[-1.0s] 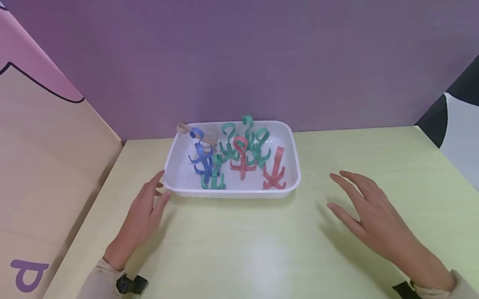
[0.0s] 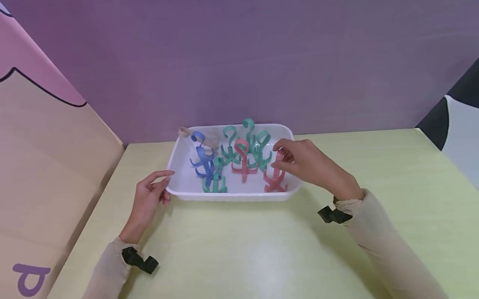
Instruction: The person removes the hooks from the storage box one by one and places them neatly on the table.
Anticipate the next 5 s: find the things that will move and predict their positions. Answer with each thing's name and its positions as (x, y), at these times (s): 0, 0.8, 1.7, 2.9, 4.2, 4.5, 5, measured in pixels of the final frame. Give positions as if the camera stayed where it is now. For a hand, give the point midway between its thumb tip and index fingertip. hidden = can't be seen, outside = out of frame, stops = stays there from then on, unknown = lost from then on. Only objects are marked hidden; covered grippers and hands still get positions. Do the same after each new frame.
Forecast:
pink plastic hook: (277, 175) (282, 166) (292, 147) (312, 134) stops
right hand: (283, 160) (293, 148) (306, 134) (321, 120) (327, 116) (323, 115) (300, 123)

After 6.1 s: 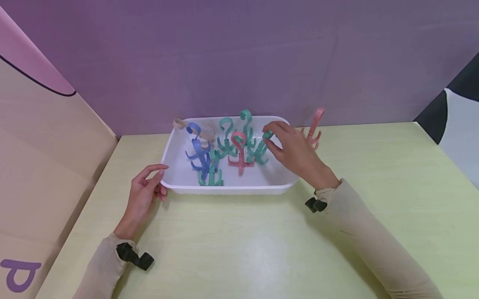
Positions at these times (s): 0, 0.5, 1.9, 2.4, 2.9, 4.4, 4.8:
green plastic hook: (260, 149) (260, 148) (268, 141) (277, 135) (296, 127) (348, 122) (344, 127)
right hand: (273, 138) (272, 136) (281, 130) (290, 122) (310, 113) (363, 100) (358, 109)

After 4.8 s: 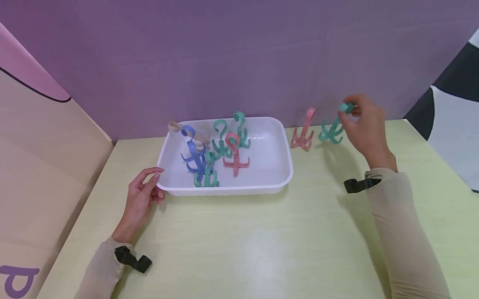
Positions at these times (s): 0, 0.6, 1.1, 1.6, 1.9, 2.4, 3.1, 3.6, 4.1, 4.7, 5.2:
right hand: (348, 108) (341, 114) (345, 113) (342, 110) (334, 106) (314, 109) (251, 124) (231, 143) (239, 144) (249, 144) (246, 141)

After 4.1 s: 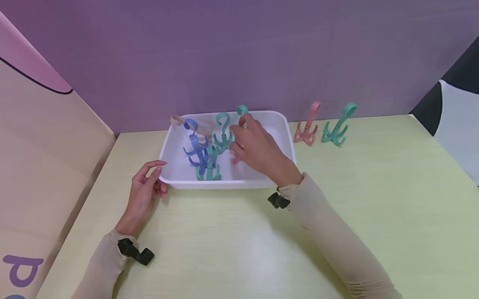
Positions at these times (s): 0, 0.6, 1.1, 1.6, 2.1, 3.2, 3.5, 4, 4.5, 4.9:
pink plastic hook: (239, 150) (245, 148) (247, 149) (247, 150) (246, 151) (249, 137) (248, 136) (257, 140) (280, 136) (309, 121)
right hand: (242, 139) (252, 139) (249, 136) (250, 138) (251, 140) (257, 127) (258, 124) (272, 127) (296, 117) (324, 99)

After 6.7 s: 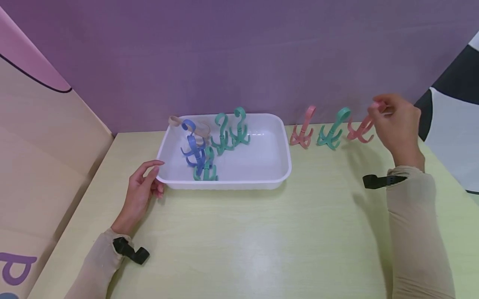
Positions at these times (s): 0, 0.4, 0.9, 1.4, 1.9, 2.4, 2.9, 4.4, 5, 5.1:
pink plastic hook: (364, 125) (360, 131) stops
right hand: (376, 104) (372, 111) (375, 110) (373, 102) (357, 99) (336, 102) (301, 107) (250, 124) stops

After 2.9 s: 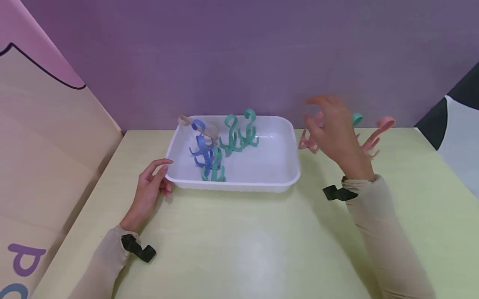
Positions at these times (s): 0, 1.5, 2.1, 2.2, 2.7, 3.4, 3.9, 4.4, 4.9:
green plastic hook: (249, 130) (249, 130) (250, 133) (250, 133) (250, 134) (250, 140) (254, 145) (265, 150) (268, 155)
right hand: (313, 111) (259, 126) (259, 125) (261, 124) (259, 126) (252, 134) (264, 132) (274, 130) (267, 143)

